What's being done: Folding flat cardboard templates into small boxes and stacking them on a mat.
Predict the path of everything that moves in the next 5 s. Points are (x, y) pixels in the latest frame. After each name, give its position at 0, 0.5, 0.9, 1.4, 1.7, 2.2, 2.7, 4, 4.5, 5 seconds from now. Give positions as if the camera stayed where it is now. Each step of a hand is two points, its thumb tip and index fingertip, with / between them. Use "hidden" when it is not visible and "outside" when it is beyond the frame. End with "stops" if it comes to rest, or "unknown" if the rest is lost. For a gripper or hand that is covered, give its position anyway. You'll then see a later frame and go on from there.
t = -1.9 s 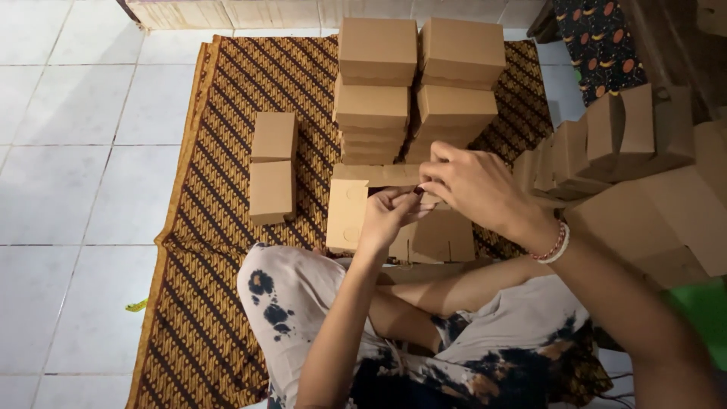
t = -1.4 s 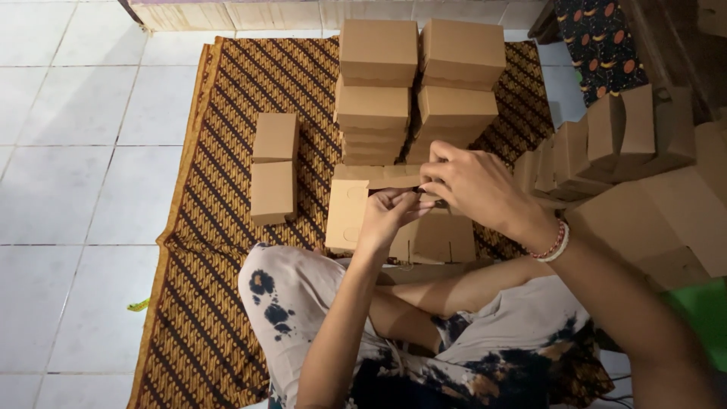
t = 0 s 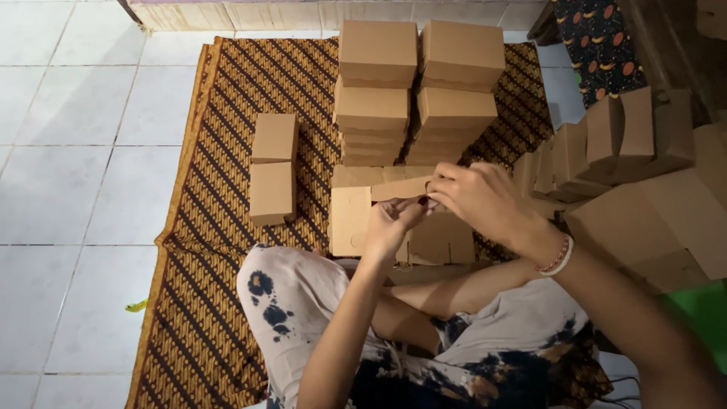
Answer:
brown cardboard box with scalloped lid: (373, 209) (371, 210) (368, 206) (362, 201) (392, 190) (409, 195) (416, 205) (417, 203) (412, 202) (407, 202)
left hand: (428, 206)/(427, 203) (426, 205)/(423, 204) (408, 190)/(409, 198) (391, 187)/(387, 195) (375, 183)/(378, 178) (343, 175)/(352, 160) (404, 182)/(406, 182) (437, 209)/(436, 191) stops
right hand: (431, 188)/(450, 189) (434, 187)/(438, 188) (426, 194)/(426, 192) (458, 191)/(443, 169) (486, 184)/(504, 138) (490, 183)/(490, 166) (474, 176)/(476, 172) (472, 188)/(476, 189) (467, 187)/(467, 187) (459, 186)/(458, 187)

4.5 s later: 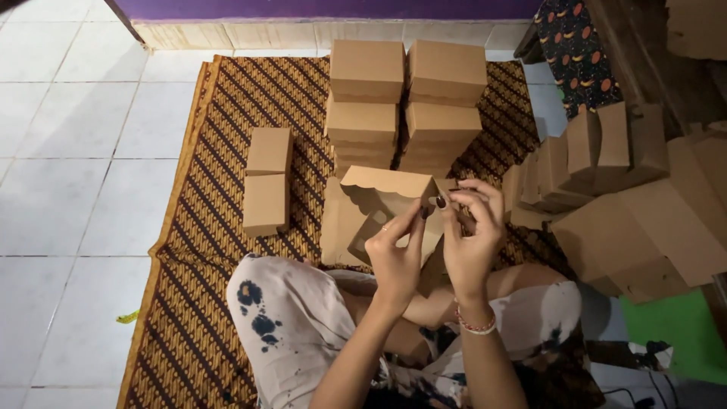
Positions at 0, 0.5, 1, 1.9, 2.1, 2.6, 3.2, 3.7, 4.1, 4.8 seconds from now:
brown cardboard box with scalloped lid: (393, 210) (388, 210) (381, 203) (376, 210) (378, 209) (368, 208) (400, 194) (401, 176) (401, 186) (399, 178)
left hand: (420, 216)/(417, 196) (419, 212)/(414, 195) (406, 209)/(400, 187) (411, 213)/(406, 193) (414, 212)/(411, 194) (412, 211)/(409, 188) (349, 214)/(324, 188) (353, 221)/(355, 200) (345, 245)/(364, 232) (341, 220)/(358, 207)
right hand: (445, 195)/(445, 195) (437, 194)/(436, 196) (429, 196)/(425, 195) (422, 196)/(422, 193) (422, 196)/(422, 193) (423, 202)/(419, 189) (484, 175)/(503, 138) (486, 168)/(495, 118) (483, 173)/(488, 129) (488, 180)/(499, 123)

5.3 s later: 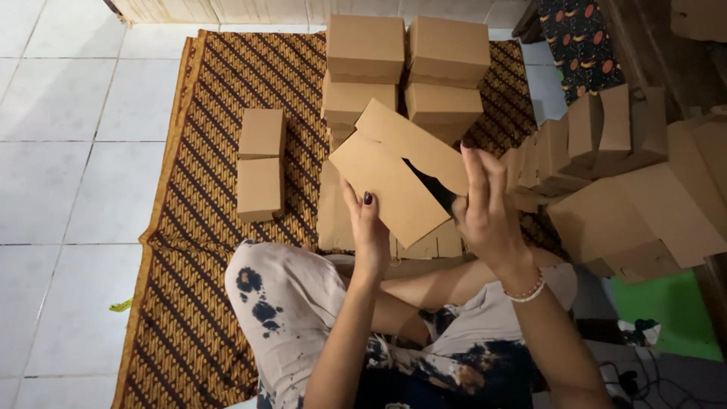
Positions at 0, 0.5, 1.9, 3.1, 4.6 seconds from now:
brown cardboard box with scalloped lid: (400, 170) (387, 169) (381, 196) (434, 34) (409, 19)
left hand: (371, 188)/(339, 168) (361, 185)/(334, 173) (344, 205)/(324, 164) (356, 234)/(352, 209) (364, 234)/(362, 208)
right hand: (475, 188)/(466, 141) (456, 206)/(445, 156) (410, 248)/(413, 211) (489, 44)/(493, 22) (446, 15)/(463, 13)

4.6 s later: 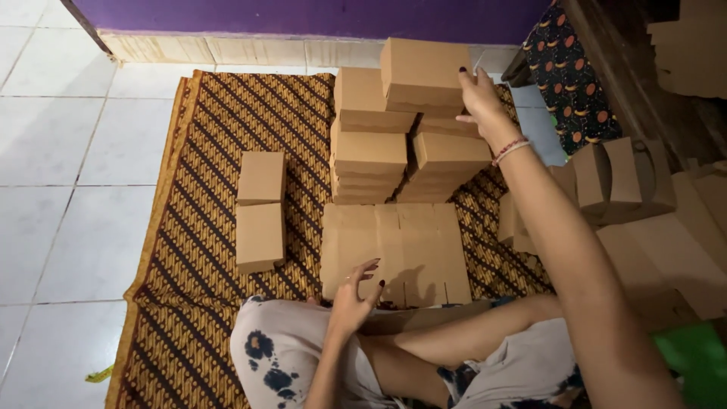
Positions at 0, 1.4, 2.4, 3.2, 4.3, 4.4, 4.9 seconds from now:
brown cardboard box with scalloped lid: (427, 75) (456, 84) stops
brown cardboard box template: (394, 252) (394, 252) (413, 246) (378, 280) (434, 310) (435, 312) (471, 304)
left hand: (379, 289)/(376, 260) (379, 286)/(376, 264) (383, 284)/(382, 265) (398, 302)/(382, 250) (395, 359)/(432, 332) (393, 357)/(428, 331) (461, 341)/(450, 314)
right hand: (463, 72)/(476, 68) (455, 256)/(471, 253) (467, 252)/(468, 250) (419, 335)/(417, 316) (492, 300)/(490, 295) (497, 294)/(498, 289) (555, 293)/(553, 297)

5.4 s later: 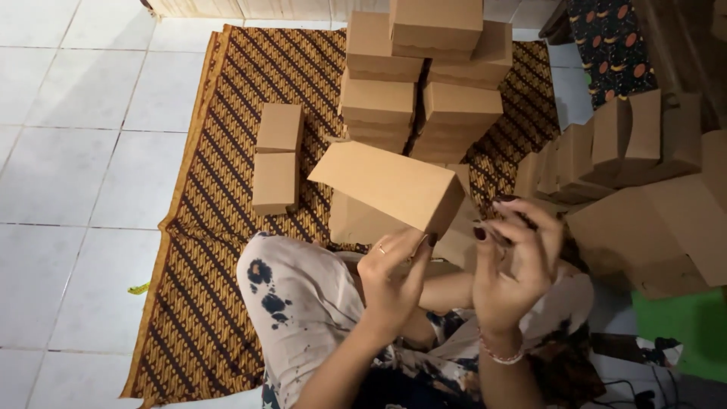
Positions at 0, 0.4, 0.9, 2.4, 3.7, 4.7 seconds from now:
brown cardboard box template: (403, 195) (399, 198) (396, 200) (384, 184) (432, 198) (412, 204)
left hand: (429, 242)/(432, 225) (434, 240)/(436, 221) (435, 230)/(440, 216) (440, 203)/(427, 173) (397, 215)/(403, 204) (454, 254)/(439, 259)
right hand: (486, 217)/(487, 220) (471, 220)/(472, 218) (461, 209)/(462, 205) (442, 187)/(439, 181) (513, 190)/(516, 179) (455, 233)/(455, 234)

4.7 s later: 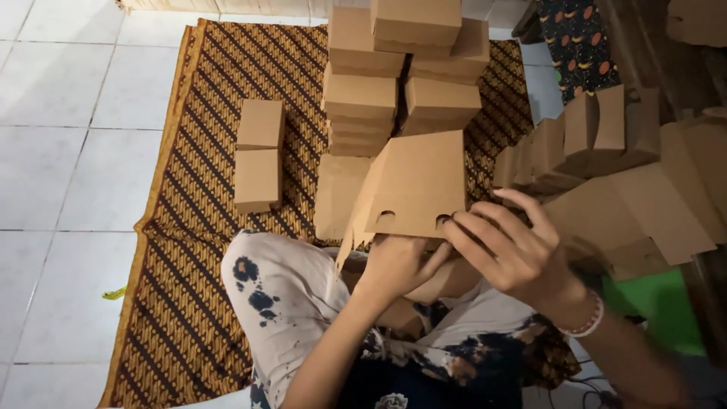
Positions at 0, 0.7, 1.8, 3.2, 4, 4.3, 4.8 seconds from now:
brown cardboard box template: (407, 195) (406, 196) (384, 206) (378, 197) stops
left hand: (444, 247)/(428, 252) (452, 229)/(437, 227) (434, 199)/(438, 196) (432, 188)/(431, 182) (443, 198)/(441, 182) (441, 194)/(436, 182) (431, 195)/(429, 175)
right hand: (447, 224)/(447, 225) (448, 192)/(452, 201) (458, 180)/(460, 183) (454, 172)/(460, 175) (455, 176)/(458, 175) (458, 175)/(454, 174) (461, 182)/(463, 183)

